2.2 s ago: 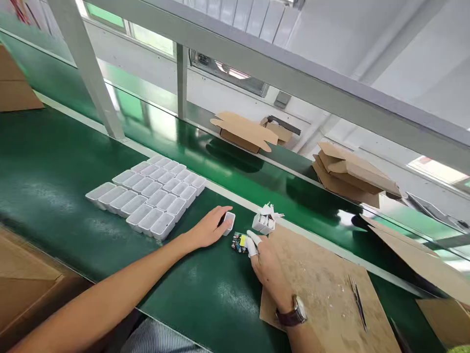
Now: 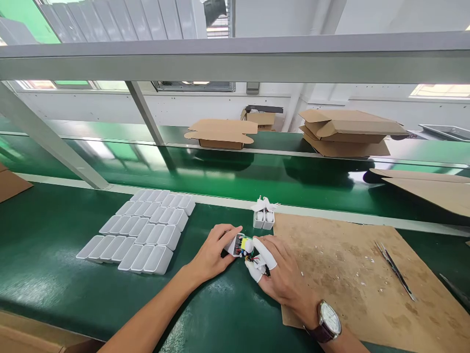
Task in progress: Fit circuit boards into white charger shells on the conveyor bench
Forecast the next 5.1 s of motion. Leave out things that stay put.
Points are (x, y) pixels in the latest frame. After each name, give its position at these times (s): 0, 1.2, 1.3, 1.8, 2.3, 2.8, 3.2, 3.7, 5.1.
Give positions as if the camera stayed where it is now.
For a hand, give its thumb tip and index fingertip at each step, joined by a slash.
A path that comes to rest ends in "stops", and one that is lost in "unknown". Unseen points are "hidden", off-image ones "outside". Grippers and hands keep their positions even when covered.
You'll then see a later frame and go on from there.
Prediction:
white charger shell: (234, 245) (237, 247) (237, 246) (238, 249) (246, 253) (242, 252) (244, 251) (244, 251) (239, 251)
left hand: (232, 247)/(242, 227) (236, 250)/(246, 230) (235, 249)/(245, 229) (238, 253)/(247, 232) (239, 248)/(246, 240) (243, 259)/(235, 220) (243, 258)/(234, 220) (237, 245)/(236, 225) (250, 267)/(240, 225)
right hand: (257, 259)/(251, 237) (259, 260)/(253, 235) (259, 258)/(253, 235) (255, 260)/(251, 236) (251, 261)/(241, 244) (254, 258)/(243, 246) (254, 258)/(242, 247) (251, 257)/(241, 239) (247, 256)/(245, 248)

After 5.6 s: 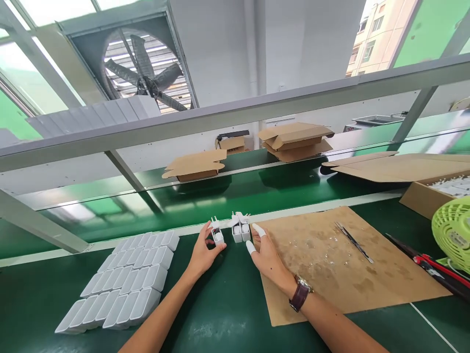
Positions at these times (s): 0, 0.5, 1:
white charger shell: (218, 236) (230, 234) (230, 234)
left hand: (224, 241)/(210, 222) (223, 251)/(215, 229) (145, 306)/(137, 310)
right hand: (251, 241)/(249, 223) (248, 246)/(240, 232) (234, 285)/(220, 280)

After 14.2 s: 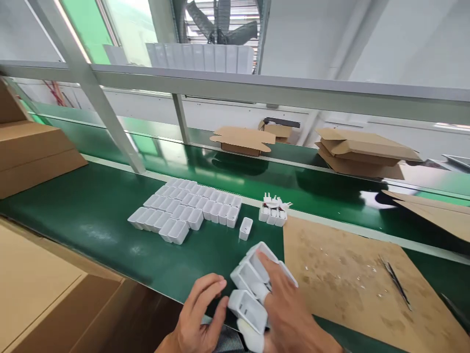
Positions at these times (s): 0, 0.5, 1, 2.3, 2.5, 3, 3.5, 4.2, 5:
bunch of empty white charger shells: (256, 284) (213, 250) (218, 247) (212, 237) (210, 237) (212, 234) (210, 232) (206, 231) (206, 231)
white charger shell: (245, 228) (245, 228) (245, 228) (245, 228) (245, 228) (245, 228) (245, 228) (235, 213) (234, 212)
left hand: (216, 296)/(224, 282) (192, 281)/(187, 254) (198, 262)/(199, 237) (184, 243)/(187, 238) (182, 241)/(185, 236) (192, 245)/(200, 236) (194, 244)/(196, 236) (191, 246)/(189, 251) (185, 244)/(180, 246)
right hand: (245, 320)/(243, 281) (194, 276)/(203, 259) (235, 261)/(223, 242) (234, 245)/(230, 227) (231, 245)/(224, 228) (235, 237)/(226, 231) (234, 239)/(229, 224) (234, 225)/(237, 213) (234, 219)/(236, 206)

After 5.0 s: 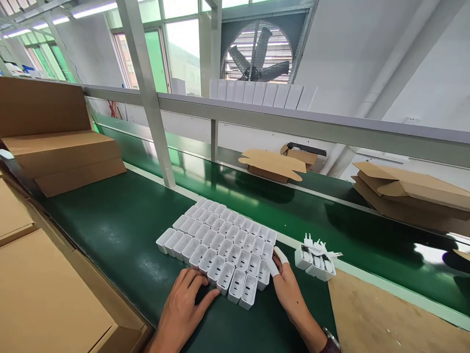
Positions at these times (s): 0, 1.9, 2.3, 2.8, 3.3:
left hand: (215, 287)/(208, 287) (204, 284)/(203, 275) (204, 286)/(201, 273) (250, 311)/(249, 293) (254, 304)/(254, 307)
right hand: (269, 261)/(270, 243) (219, 191)/(216, 199) (292, 216)/(280, 223) (348, 268)/(344, 281) (345, 287)/(333, 281)

